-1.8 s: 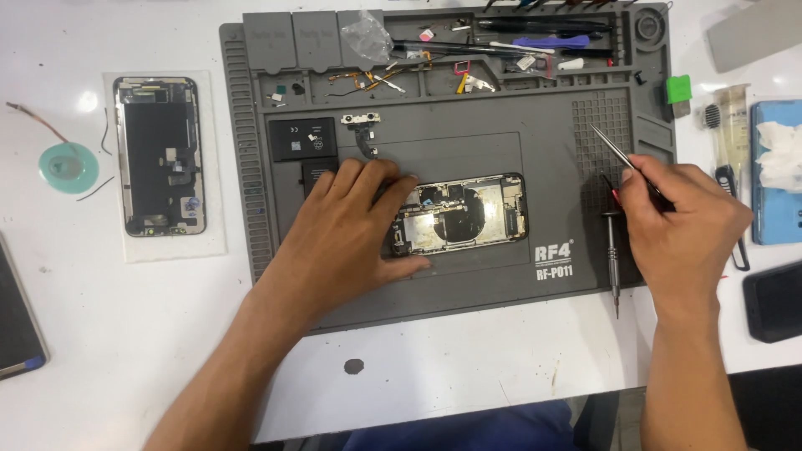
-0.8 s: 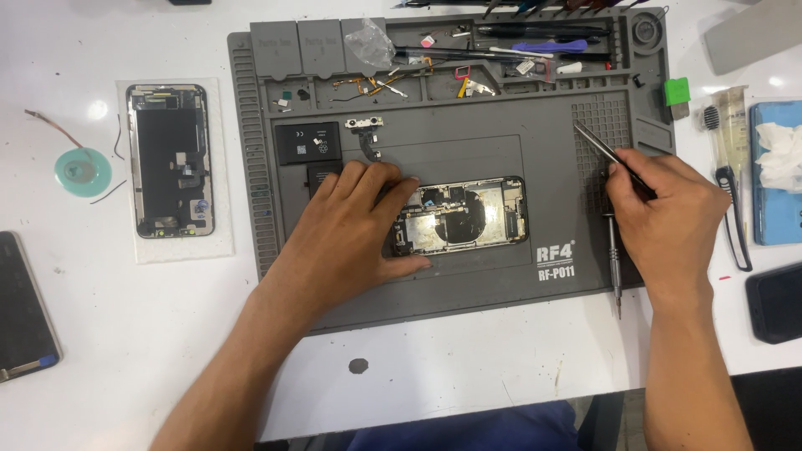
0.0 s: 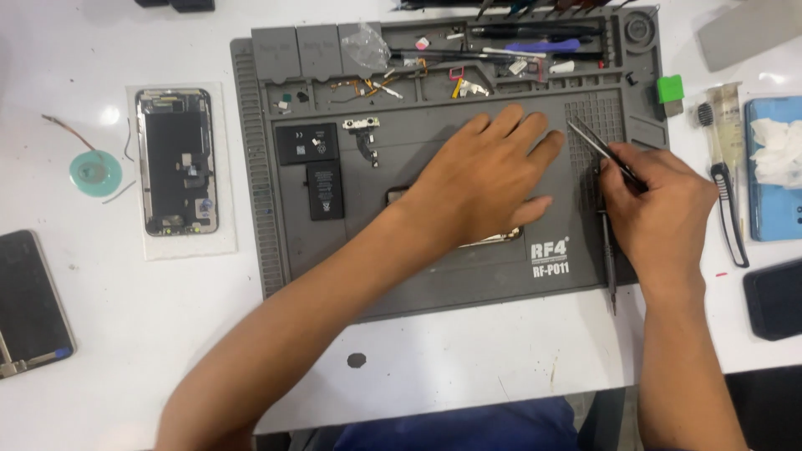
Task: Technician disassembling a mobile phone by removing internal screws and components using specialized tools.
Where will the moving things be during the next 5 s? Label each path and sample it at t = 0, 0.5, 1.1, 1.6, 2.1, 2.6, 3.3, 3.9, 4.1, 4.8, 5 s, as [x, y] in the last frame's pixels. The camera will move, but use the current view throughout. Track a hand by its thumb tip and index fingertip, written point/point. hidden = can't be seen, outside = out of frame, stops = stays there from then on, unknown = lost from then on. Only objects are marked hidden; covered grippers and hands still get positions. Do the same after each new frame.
metal tweezers: [620, 165] [645, 172] [542, 205] [466, 204] stops
left hand: [547, 202]/[549, 140] [544, 152]/[559, 121] [398, 177]/[407, 171] [410, 265]/[384, 190] [411, 263]/[386, 187] stops
right hand: [614, 161]/[612, 143] [640, 171]/[643, 149] [529, 208]/[536, 190] [468, 199]/[457, 198] [466, 198]/[456, 201] [464, 197]/[456, 200] [474, 194]/[457, 202] [475, 194]/[459, 200] [488, 191]/[460, 198] [483, 193]/[459, 198] [481, 191]/[458, 196]

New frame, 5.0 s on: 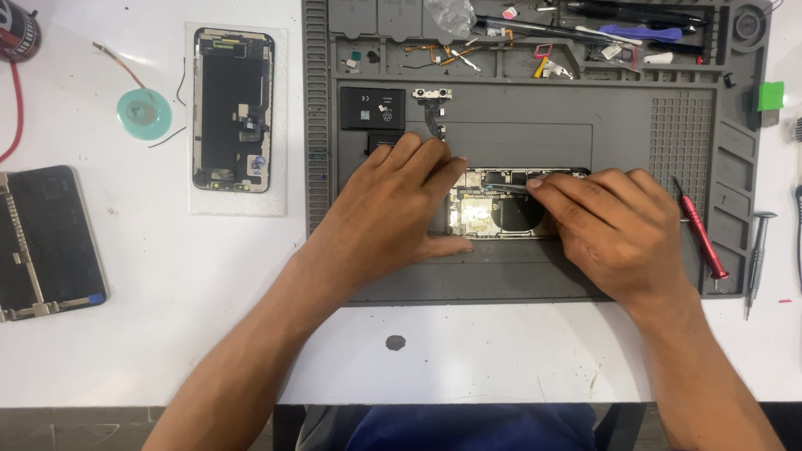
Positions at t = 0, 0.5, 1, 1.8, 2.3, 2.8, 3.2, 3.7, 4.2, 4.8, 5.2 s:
left hand: [467, 250]/[459, 163] [468, 249]/[458, 167] [467, 250]/[458, 169] [470, 249]/[458, 168] [470, 248]/[459, 167] [471, 246]/[460, 165] [470, 218]/[457, 164] [466, 201]/[454, 168] stops
right hand: [562, 182]/[535, 185] [570, 183]/[534, 186] [558, 184]/[535, 189] [549, 181]/[533, 188] [546, 182]/[534, 189] [545, 184]/[536, 191] [545, 185]/[536, 192] [547, 191]/[538, 191] [549, 178]/[540, 183] [544, 178]/[535, 183] [546, 183]/[536, 185]

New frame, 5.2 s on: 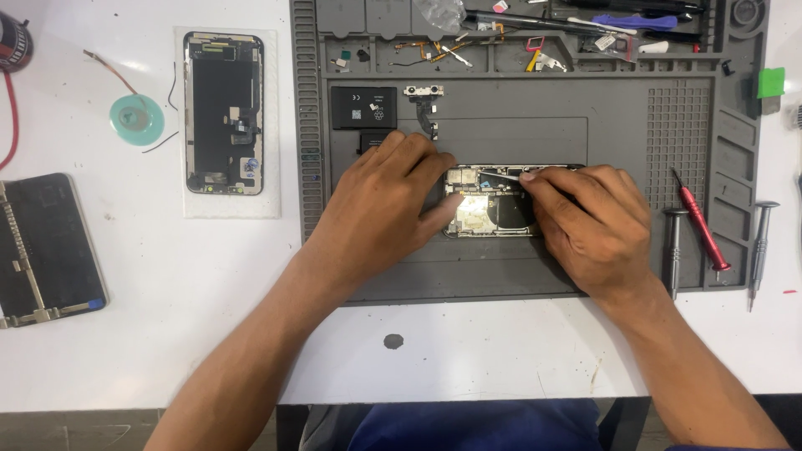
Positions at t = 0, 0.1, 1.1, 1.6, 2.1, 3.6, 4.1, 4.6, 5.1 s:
left hand: [457, 195]/[447, 165] [457, 197]/[447, 165] [447, 189]/[447, 162] [478, 253]/[452, 163] [453, 244]/[459, 167] [457, 250]/[463, 164] stops
right hand: [538, 179]/[528, 180] [536, 181]/[528, 181] [535, 187]/[529, 183] [543, 183]/[542, 165] [535, 179]/[532, 172] [527, 184]/[529, 180] stops

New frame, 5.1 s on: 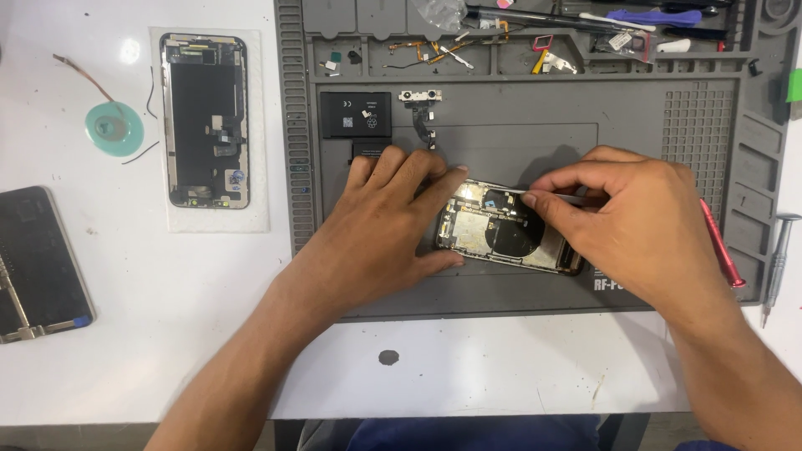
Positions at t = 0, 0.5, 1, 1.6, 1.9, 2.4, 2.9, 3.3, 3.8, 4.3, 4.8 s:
metal tweezers: [538, 194] [536, 194] [538, 192] [537, 191] [538, 191] [527, 197] [514, 196] [514, 198] stops
left hand: [455, 266]/[461, 174] [455, 267]/[460, 176] [458, 267]/[461, 176] [457, 268]/[461, 177] [454, 269]/[458, 175] [455, 231]/[455, 175] [452, 230]/[454, 178] [451, 229]/[455, 178] [456, 216]/[454, 179] [456, 211]/[452, 179] [454, 198]/[457, 178]
right hand: [535, 196]/[532, 196] [529, 195]/[533, 195] [528, 196]/[529, 196] [523, 192]/[529, 192] [521, 194]/[529, 198] [515, 202]/[518, 202] [489, 198]/[503, 214] [493, 200]/[507, 213] [489, 202]/[503, 213] [492, 203]/[506, 214] [492, 203]/[510, 219]

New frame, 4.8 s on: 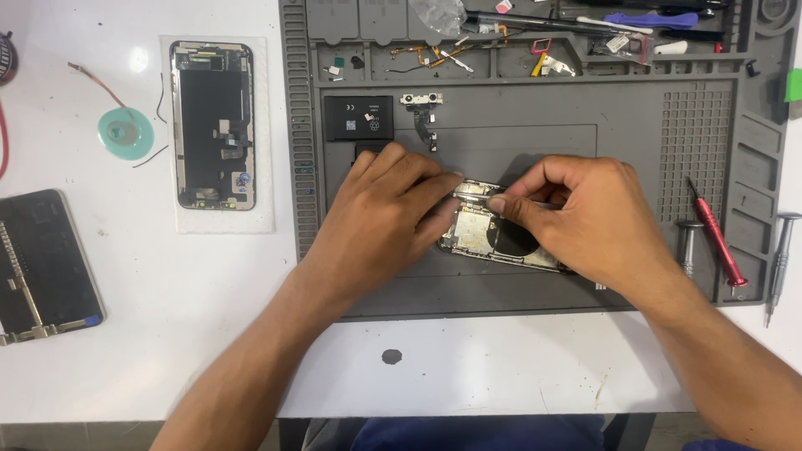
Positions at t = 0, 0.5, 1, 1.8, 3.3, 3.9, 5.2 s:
metal tweezers: [518, 200] [537, 190] [536, 194] [542, 195] [557, 111] [563, 95] [567, 174]
left hand: [454, 197]/[456, 178] [453, 185]/[447, 187] [449, 181]/[445, 196] [458, 183]/[455, 196] [489, 274]/[466, 180] [463, 272]/[456, 181] [422, 198]/[440, 197]
right hand: [491, 202]/[509, 218] [530, 192]/[539, 201] [526, 198]/[538, 209] [533, 198]/[545, 208] [520, 110]/[533, 114] [520, 95]/[548, 98] [545, 188]/[546, 151]

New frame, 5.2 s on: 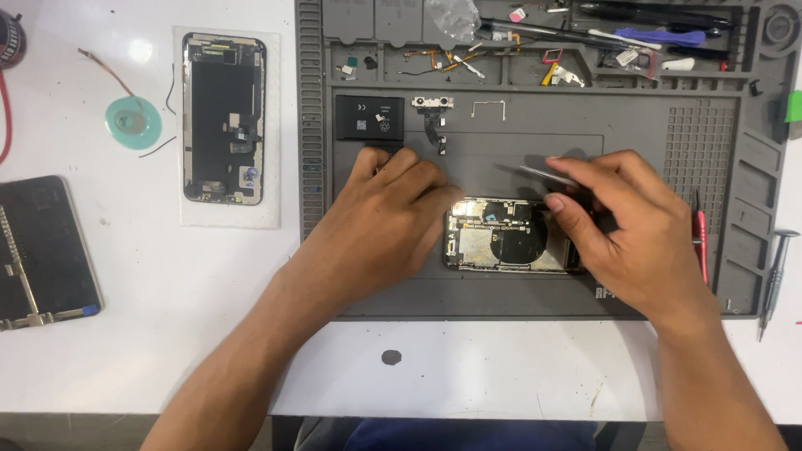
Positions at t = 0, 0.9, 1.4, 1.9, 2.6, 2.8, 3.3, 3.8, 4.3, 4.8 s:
metal tweezers: [574, 185] [597, 169] [600, 151] stops
left hand: [430, 203]/[447, 203] [448, 218]/[442, 220] [463, 260]/[447, 208] [457, 231]/[451, 206] [459, 208]/[439, 222] [463, 215]/[441, 219] [459, 210]/[441, 217] [456, 212]/[448, 208] [466, 281]/[472, 210] [470, 208]/[490, 163]
right hand: [552, 198]/[553, 162] [576, 181]/[580, 148] [468, 246]/[483, 207] [472, 242]/[482, 207] [518, 248]/[482, 213] [524, 248]/[481, 212] [543, 234]/[487, 208] [564, 215]/[517, 186] [534, 225]/[524, 206] [546, 230]/[534, 202]

